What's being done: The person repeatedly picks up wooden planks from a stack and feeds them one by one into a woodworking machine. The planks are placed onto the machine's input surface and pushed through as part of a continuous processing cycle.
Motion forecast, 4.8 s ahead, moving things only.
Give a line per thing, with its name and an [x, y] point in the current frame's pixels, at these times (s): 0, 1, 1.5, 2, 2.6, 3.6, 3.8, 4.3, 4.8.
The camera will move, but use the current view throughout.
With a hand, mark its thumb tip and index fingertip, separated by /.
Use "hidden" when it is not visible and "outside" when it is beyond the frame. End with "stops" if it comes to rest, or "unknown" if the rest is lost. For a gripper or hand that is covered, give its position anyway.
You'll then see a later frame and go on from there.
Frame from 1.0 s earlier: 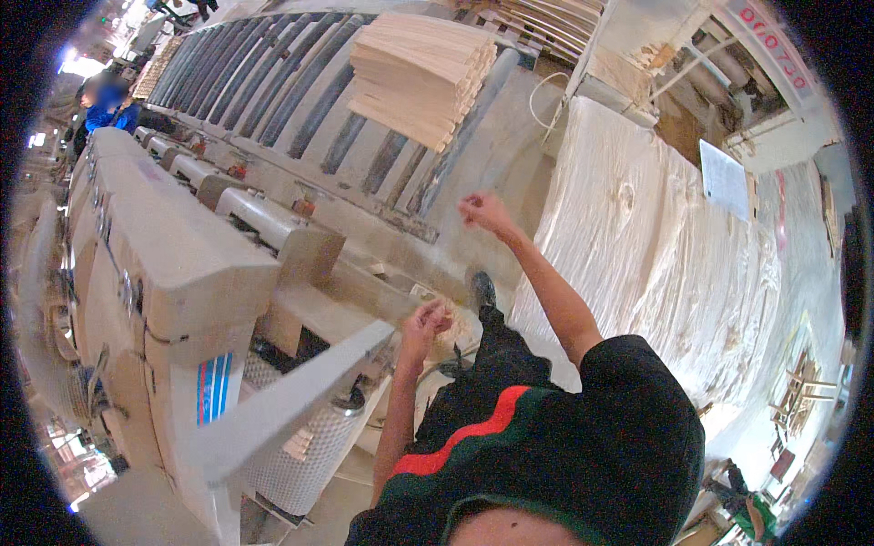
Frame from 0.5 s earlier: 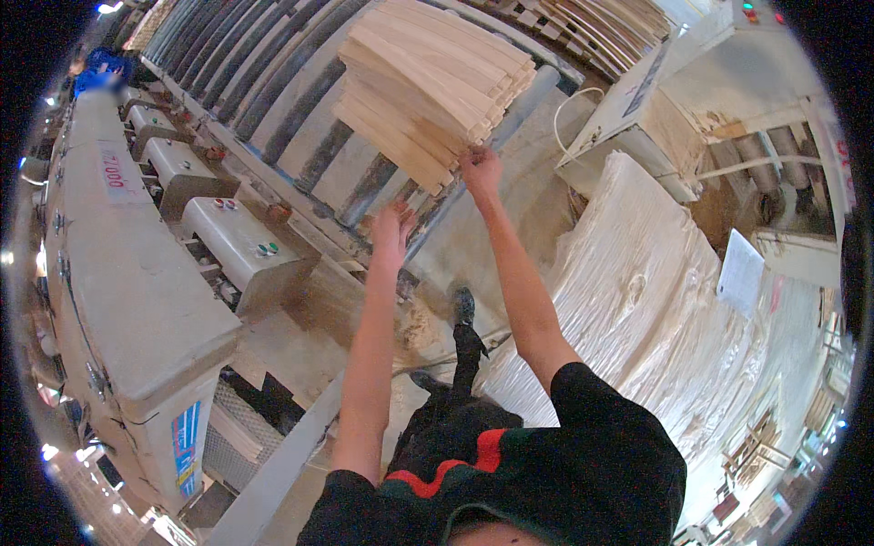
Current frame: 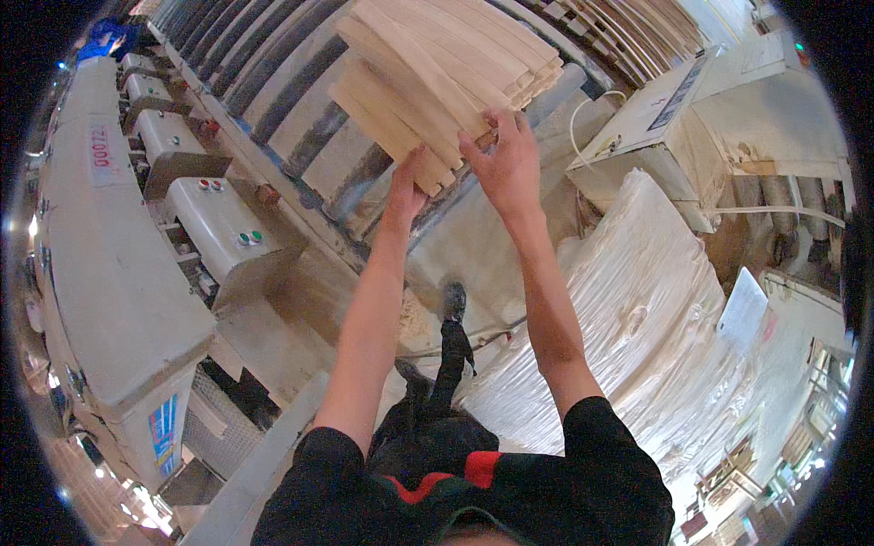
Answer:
bundle of light wooden planks: [389, 126] [368, 169] [369, 165] [370, 171] [368, 223] [270, 453] [267, 440] [259, 437] [251, 419]
left hand: [420, 151]/[427, 144] [398, 205]/[387, 201] [401, 203]/[383, 202] [391, 206]/[385, 204] [403, 276]/[400, 263] [309, 478]/[301, 466] [297, 465]/[294, 453] [281, 461]/[281, 446] [268, 454]/[272, 436]
right hand: [466, 138]/[490, 116] [428, 215]/[438, 208] [408, 203]/[424, 180] [411, 204]/[426, 179] [421, 272]/[429, 247] [317, 471]/[301, 456] [306, 466]/[297, 445] [287, 463]/[281, 445] [285, 441]/[284, 428]

